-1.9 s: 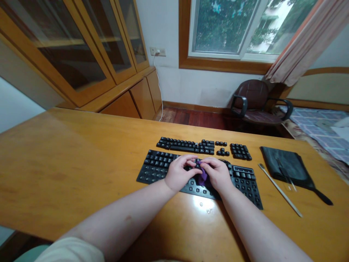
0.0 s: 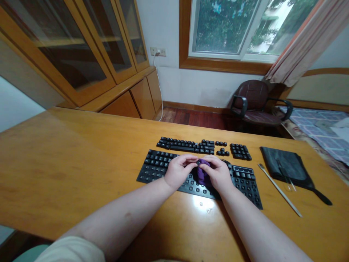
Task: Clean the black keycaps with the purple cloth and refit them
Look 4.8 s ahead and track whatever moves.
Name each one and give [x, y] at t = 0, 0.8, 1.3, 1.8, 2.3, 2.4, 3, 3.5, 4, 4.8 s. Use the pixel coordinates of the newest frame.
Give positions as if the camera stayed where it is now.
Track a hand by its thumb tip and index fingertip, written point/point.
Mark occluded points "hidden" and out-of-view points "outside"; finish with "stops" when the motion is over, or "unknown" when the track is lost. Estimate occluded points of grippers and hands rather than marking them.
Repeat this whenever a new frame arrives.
black keycap: [198, 162] [197, 164] [197, 164] [198, 161] [195, 166] [196, 166] [197, 162] [196, 169] [195, 170] hidden
left hand: [196, 164]/[198, 159] [198, 167]/[200, 160] [197, 167]/[199, 158] [198, 165]/[200, 156] [194, 166]/[198, 164] [196, 167]/[198, 163] [197, 165]/[198, 160] [197, 174]/[196, 169] [196, 173]/[198, 172] [197, 175]/[196, 175]
right hand: [201, 165]/[200, 162] [201, 164]/[200, 164] [200, 166]/[198, 162] [210, 157]/[207, 154] [199, 166]/[198, 158] [199, 164]/[199, 160] [208, 157]/[208, 155] stops

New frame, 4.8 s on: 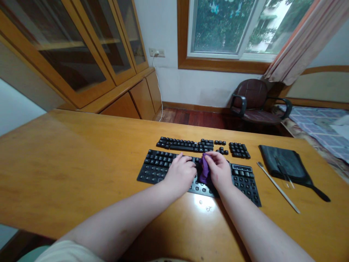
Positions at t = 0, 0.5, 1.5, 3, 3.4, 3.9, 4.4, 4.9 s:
black keycap: [202, 140] [202, 140] [204, 138] [198, 156] [198, 159] [197, 160] [196, 159] [196, 162]
left hand: [196, 173]/[196, 174] [198, 176]/[196, 175] [203, 140]/[204, 138] [195, 158]/[200, 153] [197, 164]/[198, 157] [194, 162]/[197, 159] [195, 163]/[195, 158] [197, 166]/[193, 163]
right hand: [206, 156]/[206, 154] [205, 156]/[205, 155] [206, 156]/[205, 155] [205, 159]/[205, 153] [203, 159]/[201, 155] [203, 161]/[200, 156] [201, 163]/[197, 155] [199, 166]/[195, 159]

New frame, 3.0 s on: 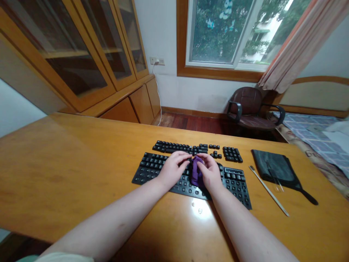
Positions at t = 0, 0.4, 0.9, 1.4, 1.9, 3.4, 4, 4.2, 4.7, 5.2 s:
left hand: [188, 161]/[192, 156] [189, 167]/[191, 160] [187, 165]/[189, 162] [188, 166]/[188, 161] [189, 169]/[186, 166] [187, 165]/[189, 159] [187, 164]/[189, 160] [187, 164]/[189, 160] [187, 164]/[191, 160] [188, 165]/[191, 162]
right hand: [197, 162]/[198, 156] [195, 162]/[194, 158] [195, 164]/[192, 159] [193, 165]/[190, 159] [191, 168]/[188, 162] [193, 165]/[190, 160] [193, 165]/[190, 161] [193, 165]/[191, 161] [194, 164]/[194, 161] [193, 166]/[193, 164]

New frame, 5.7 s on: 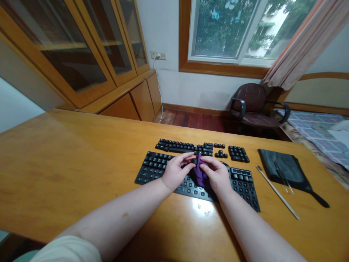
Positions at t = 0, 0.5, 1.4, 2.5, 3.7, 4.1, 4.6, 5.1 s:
purple cloth: [201, 172] [199, 173] [201, 174] [216, 166] stops
black keycap: [196, 159] [196, 163] [197, 167] [196, 166] [196, 165] [198, 168] [200, 171] [199, 173]
left hand: [194, 165]/[194, 154] [195, 165]/[196, 161] [195, 169]/[197, 165] [196, 171]/[200, 163] [195, 169]/[200, 163] [196, 171]/[200, 165] [198, 175]/[202, 169] [198, 179]/[201, 173]
right hand: [201, 165]/[200, 160] [200, 166]/[198, 161] [200, 164]/[200, 162] [222, 158]/[222, 155] stops

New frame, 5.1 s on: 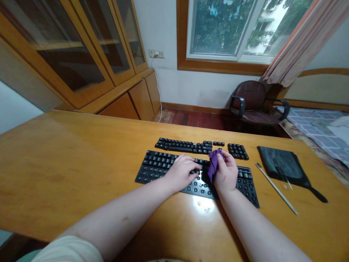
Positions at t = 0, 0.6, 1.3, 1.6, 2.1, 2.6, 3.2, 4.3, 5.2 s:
purple cloth: [214, 164] [213, 165] [213, 165] [213, 165] [213, 164] [213, 165] [212, 164] [213, 164] [203, 171]
black keycap: [204, 142] [204, 142] [204, 142] [204, 142] [204, 142] [204, 142] [205, 141] [209, 131] [202, 157]
left hand: [198, 176]/[200, 171] [197, 175]/[201, 169] [198, 173]/[200, 172] [197, 173]/[199, 173] [198, 180]/[200, 177] [191, 147]/[191, 144] [207, 140]/[205, 139] [208, 134]/[210, 132] [201, 160]/[202, 156]
right hand: [219, 155]/[219, 152] [219, 155]/[219, 152] [219, 155]/[219, 152] [219, 155]/[218, 152] [218, 155]/[218, 152] [219, 155]/[218, 152] [218, 155]/[217, 152] [219, 154]/[218, 150] [205, 159]/[203, 156]

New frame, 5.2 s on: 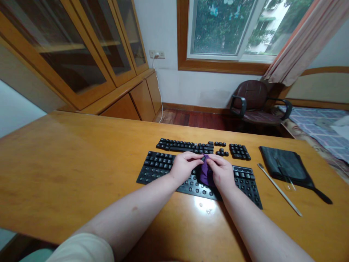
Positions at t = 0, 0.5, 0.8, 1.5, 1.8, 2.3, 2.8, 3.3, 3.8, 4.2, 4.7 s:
purple cloth: [205, 172] [204, 172] [204, 171] [204, 170] [204, 170] [207, 171] [216, 164] stops
black keycap: [204, 158] [202, 161] [202, 161] [201, 158] [201, 157] [203, 158] [201, 155] [206, 172] [204, 172] hidden hidden
left hand: [202, 161]/[203, 157] [199, 162]/[206, 160] [200, 162]/[205, 159] [199, 160]/[202, 157] [199, 158]/[203, 157] [201, 162]/[206, 156] [201, 159]/[201, 153] [205, 177]/[207, 173] stops
right hand: [207, 159]/[204, 156] [204, 161]/[202, 156] [204, 161]/[201, 157] [204, 161]/[202, 153] [204, 161]/[202, 153] [207, 157]/[204, 151] [222, 154]/[221, 149] stops

